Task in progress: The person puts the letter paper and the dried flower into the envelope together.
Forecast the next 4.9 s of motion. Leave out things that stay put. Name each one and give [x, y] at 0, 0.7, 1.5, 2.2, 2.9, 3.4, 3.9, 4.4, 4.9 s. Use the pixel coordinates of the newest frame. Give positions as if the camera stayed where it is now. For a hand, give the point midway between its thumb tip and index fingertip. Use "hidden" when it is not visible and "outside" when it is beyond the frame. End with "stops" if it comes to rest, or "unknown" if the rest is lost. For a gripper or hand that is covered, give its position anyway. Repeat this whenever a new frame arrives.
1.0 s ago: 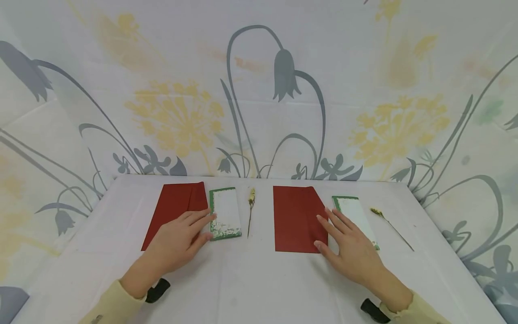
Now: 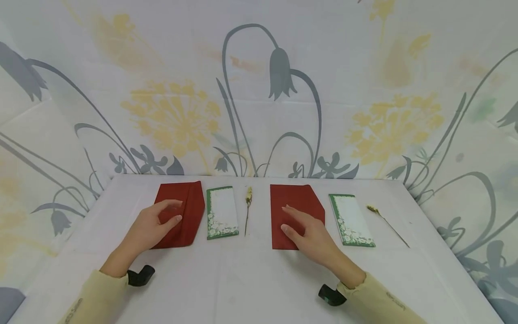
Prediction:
left hand: [184, 210] [185, 216] [187, 219] [188, 218] [188, 218] [186, 216] [186, 220] stops
right hand: [284, 217] [253, 218] [212, 218] [191, 232] [191, 235] unknown

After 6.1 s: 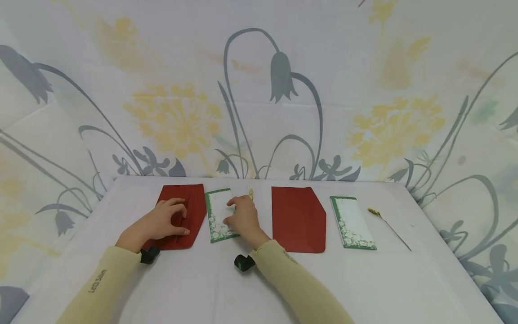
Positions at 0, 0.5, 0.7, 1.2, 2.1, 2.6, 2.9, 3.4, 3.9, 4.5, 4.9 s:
green-bordered letter paper: [222, 214] [221, 215] [223, 213] [227, 210] [222, 210] [213, 207] [208, 210] [202, 217] [200, 217] [194, 217] [193, 217]
right hand: [228, 213] [231, 212] [233, 210] [238, 204] [234, 205] [227, 203] [221, 207] [214, 213] [209, 215] [204, 217] [203, 216]

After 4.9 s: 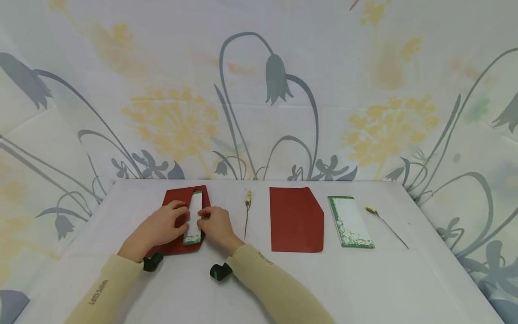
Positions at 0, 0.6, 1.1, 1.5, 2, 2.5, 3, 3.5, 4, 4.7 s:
right hand: [202, 217] [200, 216] [197, 215] [193, 217] [198, 213] [216, 205] [243, 202] [249, 213] [246, 215] [245, 216]

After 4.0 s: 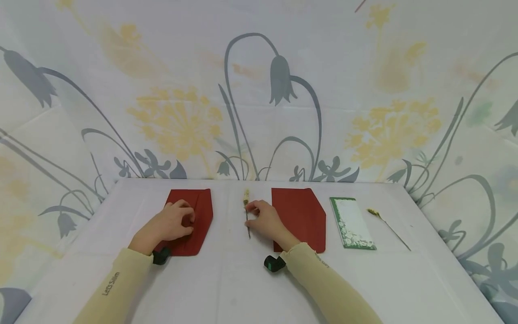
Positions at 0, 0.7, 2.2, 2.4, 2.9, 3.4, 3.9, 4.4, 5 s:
yellow dried flower: [247, 212] [246, 211] [243, 210] [244, 209] [236, 208] [215, 210] [205, 213] [201, 214] [199, 214]
left hand: [195, 226] [195, 225] [193, 223] [194, 221] [194, 221] [196, 222] [198, 221] [199, 218] [195, 213]
right hand: [248, 215] [247, 216] [250, 213] [251, 213] [238, 211] [214, 214] [205, 216] [201, 217] [200, 217]

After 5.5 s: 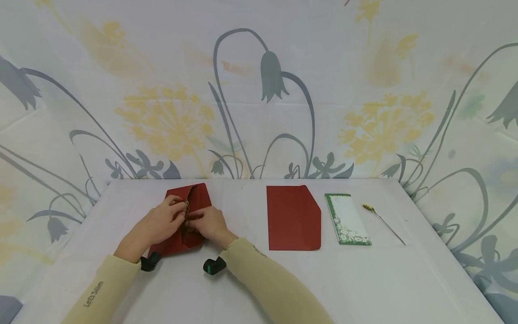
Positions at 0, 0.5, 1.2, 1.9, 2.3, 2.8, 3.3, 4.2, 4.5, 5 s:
left hand: [189, 212] [191, 215] [193, 217] [194, 218] [194, 218] [194, 219] [194, 218] [194, 218] [194, 217] [210, 211]
right hand: [190, 220] [191, 223] [199, 216] [228, 209] [263, 208] [304, 213] [313, 226] [311, 235] stops

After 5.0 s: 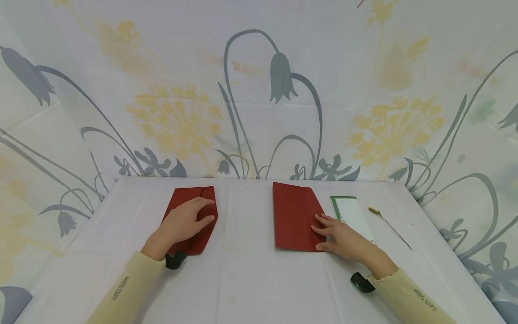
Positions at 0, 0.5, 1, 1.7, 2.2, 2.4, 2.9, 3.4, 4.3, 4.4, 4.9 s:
left hand: [216, 210] [245, 207] [279, 210] [302, 226] [304, 229] stops

